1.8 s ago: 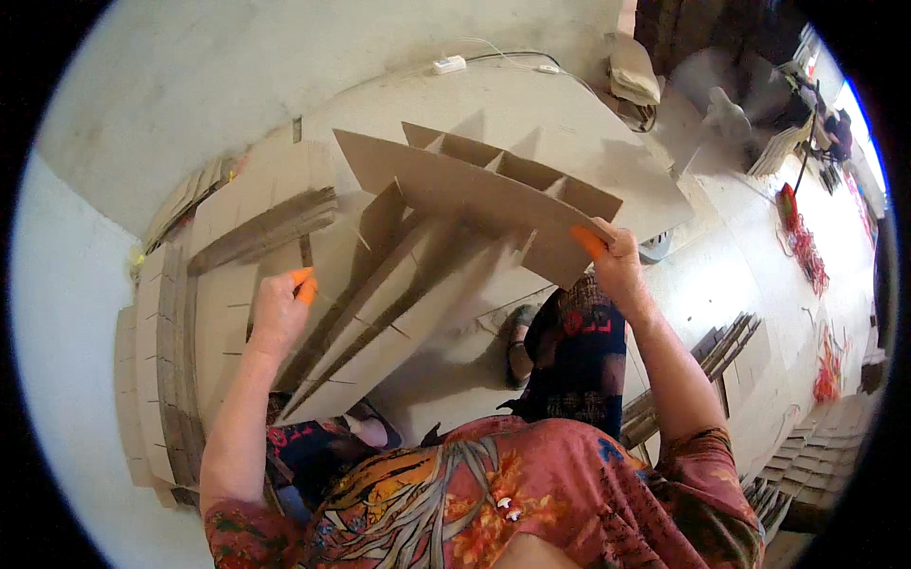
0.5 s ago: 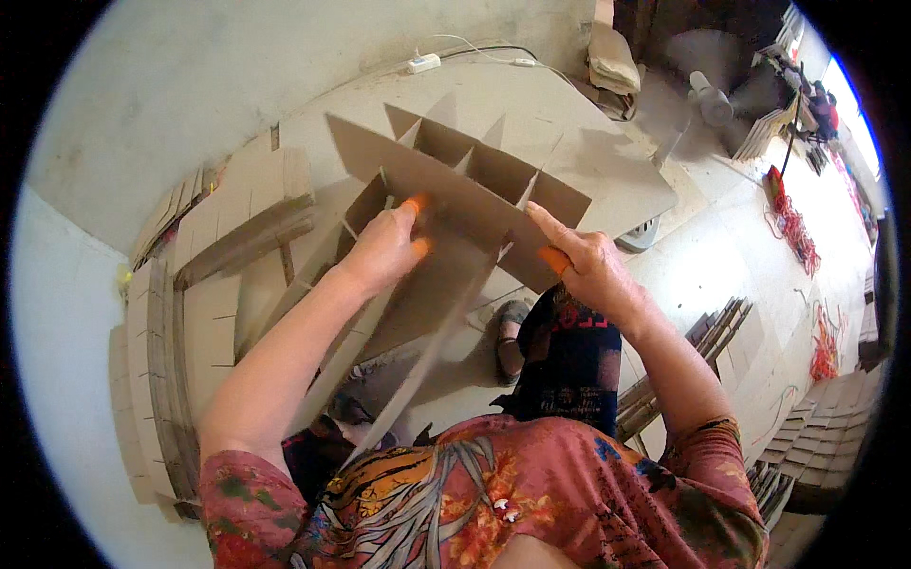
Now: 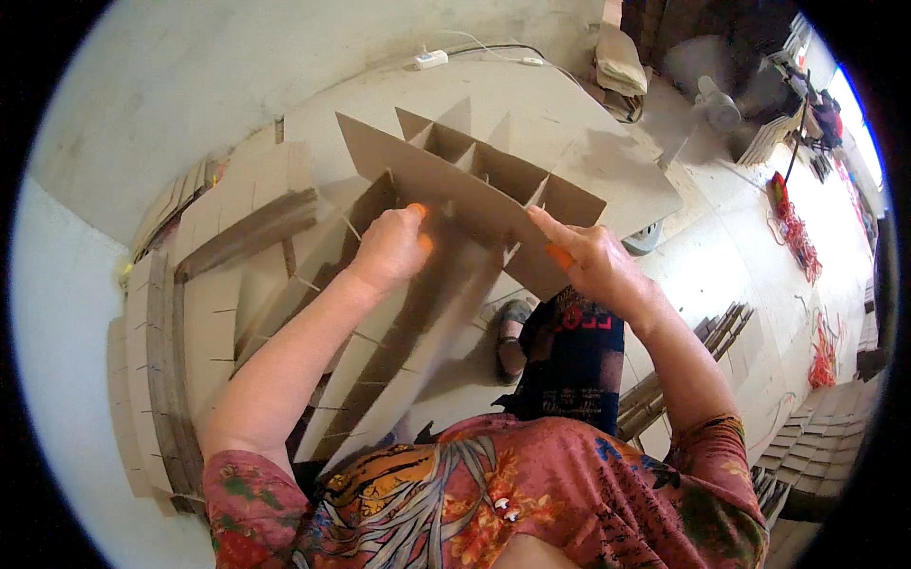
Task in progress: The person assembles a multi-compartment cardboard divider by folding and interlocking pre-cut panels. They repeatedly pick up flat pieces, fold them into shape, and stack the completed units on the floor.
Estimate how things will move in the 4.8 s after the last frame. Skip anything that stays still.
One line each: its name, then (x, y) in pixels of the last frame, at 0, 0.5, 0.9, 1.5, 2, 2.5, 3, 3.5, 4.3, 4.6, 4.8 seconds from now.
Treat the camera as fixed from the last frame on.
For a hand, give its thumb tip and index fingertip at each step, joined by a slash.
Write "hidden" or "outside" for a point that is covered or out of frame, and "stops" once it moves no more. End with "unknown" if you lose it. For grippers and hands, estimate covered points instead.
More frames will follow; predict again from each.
cardboard divider grid: (441, 256) (431, 259) (425, 261) (377, 239) (364, 253) (364, 253) (364, 253) (364, 253) (370, 241) stops
short slotted cardboard panel: (455, 196) (457, 201) (449, 217) (400, 194) (381, 175) stops
short slotted cardboard panel: hidden hidden hidden (230, 202) (260, 172) (328, 153) (361, 213) (364, 217) (351, 220) (345, 215) (351, 218)
left hand: (418, 238)/(417, 218) (386, 198)/(373, 171) (371, 207)/(377, 190) (270, 207)/(258, 191) (269, 214)/(272, 190) (230, 412)/(221, 397) (260, 414)/(252, 404) (233, 395)/(227, 384) (323, 278)/(318, 260) (288, 258)/(292, 242) (298, 258)/(305, 246)
right hand: (561, 254)/(534, 209) (566, 259)/(541, 216) (559, 263)/(527, 223) (498, 205)/(462, 174) (408, 185)/(406, 173) (492, 195)/(485, 174) (476, 237)/(471, 230) (486, 257)/(481, 235) (475, 244)/(427, 208) (466, 241)/(422, 204) (470, 236)/(426, 203)

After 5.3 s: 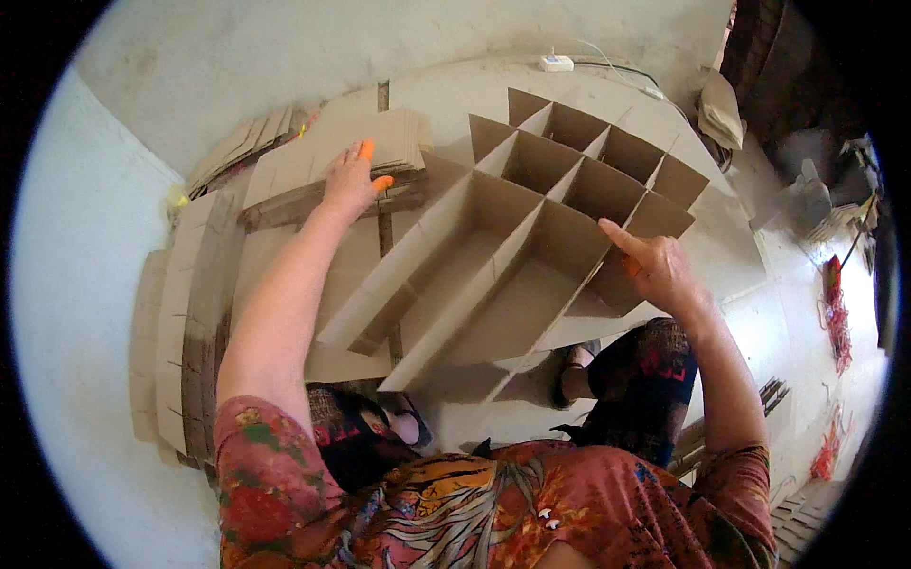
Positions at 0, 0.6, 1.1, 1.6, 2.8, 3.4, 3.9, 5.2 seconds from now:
cardboard divider grid: (530, 220) (515, 227) (515, 227) (515, 227) (542, 200) (504, 215) (546, 172) (495, 227)
short slotted cardboard panel: (330, 156) (381, 156) (497, 202) (492, 231) (498, 251) (495, 244) hidden (470, 242)
short slotted cardboard panel: hidden hidden hidden hidden (316, 172) (315, 174) (403, 258) (405, 297)
left hand: (382, 171)/(368, 139) (395, 201)/(403, 175) (385, 141)/(375, 124) (388, 194)/(376, 185) (380, 212)/(374, 198) (347, 185)/(347, 175) (428, 311)/(431, 273) (394, 334)/(375, 308)
right hand: (633, 261)/(605, 222) (573, 244)/(575, 214) (621, 300)/(617, 284) (595, 321)/(609, 283) (608, 308)/(580, 255) (587, 283)/(571, 239) (542, 265)/(528, 240) (547, 340)/(533, 299)

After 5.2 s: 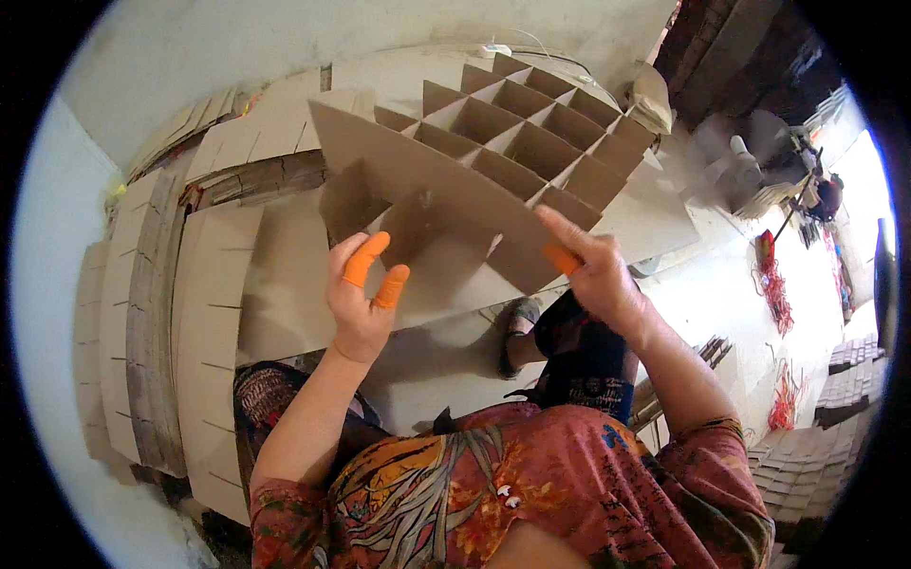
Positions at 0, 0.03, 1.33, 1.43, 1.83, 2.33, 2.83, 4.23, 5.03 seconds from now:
cardboard divider grid: (505, 142) (505, 148) (500, 147) (500, 147) (493, 149) (523, 158) (682, 196) (701, 373) (701, 373)
short slotted cardboard panel: (434, 192) (433, 191) (437, 205) (427, 198) (417, 213) hidden hidden hidden hidden
left hand: (392, 263)/(372, 234) (390, 261)/(370, 233) (366, 236)/(365, 226) (357, 232)/(355, 228) (343, 213)/(344, 206) (463, 288)/(463, 254) (409, 286)/(414, 268) (397, 304)/(398, 284) (305, 150)/(295, 120)
right hand: (552, 252)/(540, 209) (547, 259)/(536, 217) (488, 209)/(461, 160) (490, 218)/(464, 171) (449, 220)/(432, 176) (471, 234)/(519, 196) (687, 244)/(696, 208) (621, 357)/(635, 350) (567, 269)/(568, 258)

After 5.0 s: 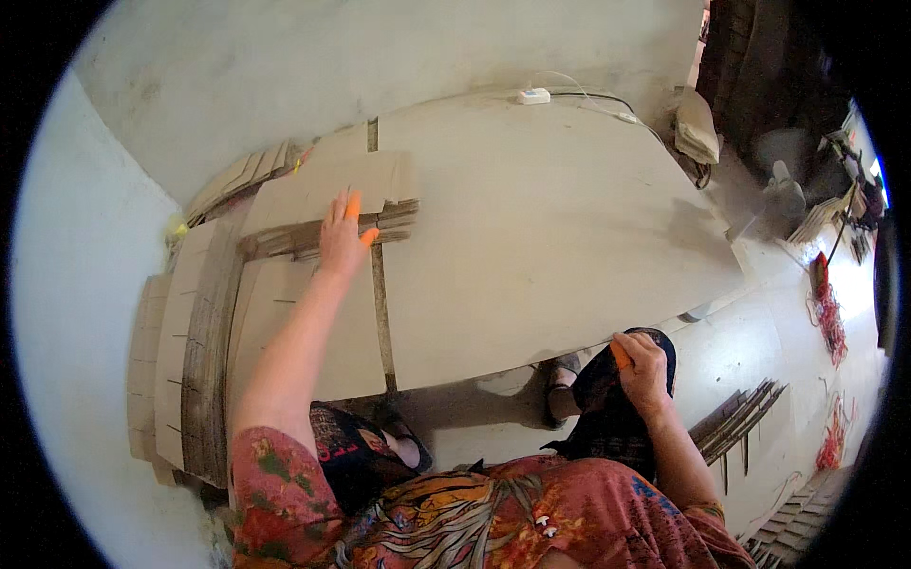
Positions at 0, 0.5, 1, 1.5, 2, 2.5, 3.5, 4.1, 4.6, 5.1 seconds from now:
short slotted cardboard panel: (327, 192) (395, 227) (501, 294) (450, 266) (464, 271) (448, 294) (436, 287) stops
long slotted cardboard strip: (270, 320) (270, 320) (255, 359) (276, 375) (448, 443) (432, 454) (445, 436) (459, 415) stops
left hand: (369, 225)/(358, 197) (456, 318)/(473, 296) (291, 327)/(280, 321) (306, 306)/(300, 289) (489, 362)/(499, 336) (308, 334)/(279, 308) (286, 328)/(271, 319) (284, 322)/(276, 323) (284, 328)/(270, 324) (284, 321)/(273, 316)
right hand: (617, 346)/(619, 335) (577, 351)/(569, 334) (568, 367)/(563, 364) (562, 367)/(555, 359) (571, 336)/(566, 331) (499, 343)/(512, 288) (491, 336)/(491, 321) (484, 335)/(489, 323) (478, 337)/(485, 330) (491, 337)/(493, 332)

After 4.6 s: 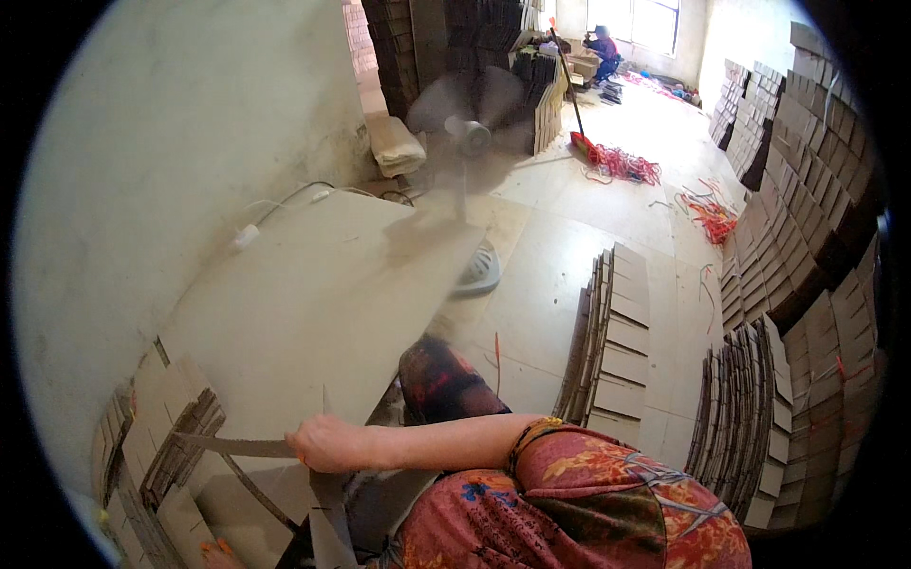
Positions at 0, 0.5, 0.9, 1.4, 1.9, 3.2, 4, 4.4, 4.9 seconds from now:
short slotted cardboard panel: (256, 447) (259, 445) (254, 450) (258, 447) (255, 447) (277, 440) (290, 451) (273, 443) (230, 451)
long slotted cardboard strip: (329, 512) (331, 512) (327, 514) (330, 512) (331, 509) (360, 524) (367, 523) (371, 507) (353, 519)
long slotted cardboard strip: (185, 526) (185, 526) (185, 526) (185, 526) (185, 526) (188, 546) (276, 565) (299, 545) (278, 550)
long slotted cardboard strip: hidden hidden hidden hidden hidden hidden (193, 567) (199, 568) outside
left hand: (217, 542)/(208, 546) (214, 538)/(206, 540) (214, 540)/(208, 545) (215, 534)/(211, 545) (214, 540)/(212, 548) (211, 531)/(214, 540) (280, 469)/(283, 471) (218, 529)/(204, 533) (197, 488)/(203, 496)
right hand: (303, 455)/(305, 447) (308, 449)/(309, 444) (306, 455)/(307, 449) (308, 453)/(310, 449) (308, 451)/(306, 446) (326, 441)/(320, 434) (328, 431)/(293, 426) (326, 420)/(293, 415) (326, 431)/(277, 429)

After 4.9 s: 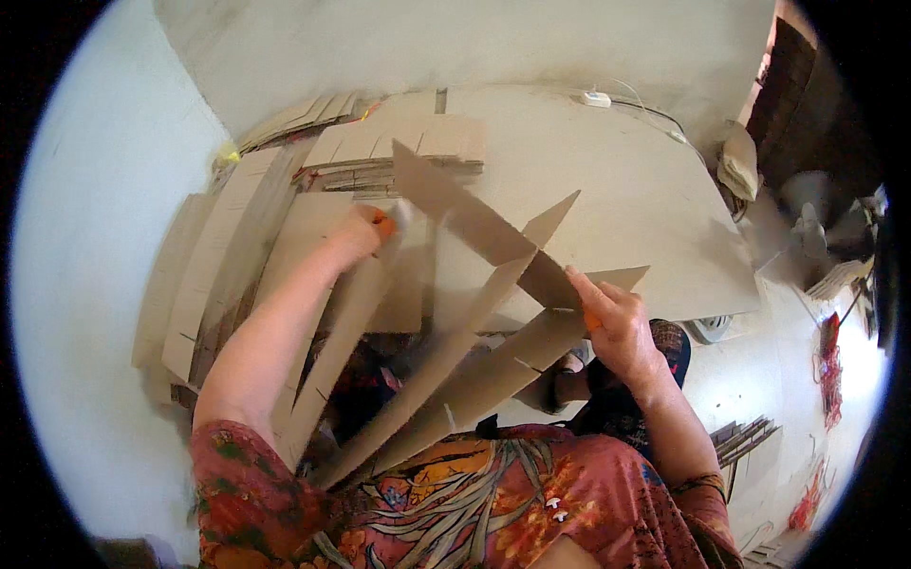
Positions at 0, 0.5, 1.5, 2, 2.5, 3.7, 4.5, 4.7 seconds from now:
short slotted cardboard panel: (491, 235) (535, 250) (620, 184) (683, 201) stops
long slotted cardboard strip: (491, 377) (488, 387) (546, 309) (560, 279) stops
long slotted cardboard strip: (448, 349) (474, 335) (533, 280) (555, 242) stops
long slotted cardboard strip: (342, 341) (409, 329) (517, 241) (552, 213) (552, 213) (490, 230) (504, 226) (504, 226)
short slotted cardboard panel: (391, 139) (391, 139) (402, 140) (399, 136) (487, 149) (661, 146) (638, 211) (627, 196)
left hand: (391, 223)/(386, 232) (452, 239)/(441, 243) (445, 162)/(442, 152) (425, 153)/(423, 157) (462, 204)/(475, 178) (450, 249)/(451, 240) (493, 231)/(497, 205) (574, 286)/(582, 257)
right hand: (590, 309)/(570, 268) (605, 308)/(583, 268) (662, 202)/(655, 186) (628, 276)/(635, 257) (605, 301)/(602, 287) (725, 249)/(721, 235) (687, 279)/(683, 274) (678, 274)/(676, 266)

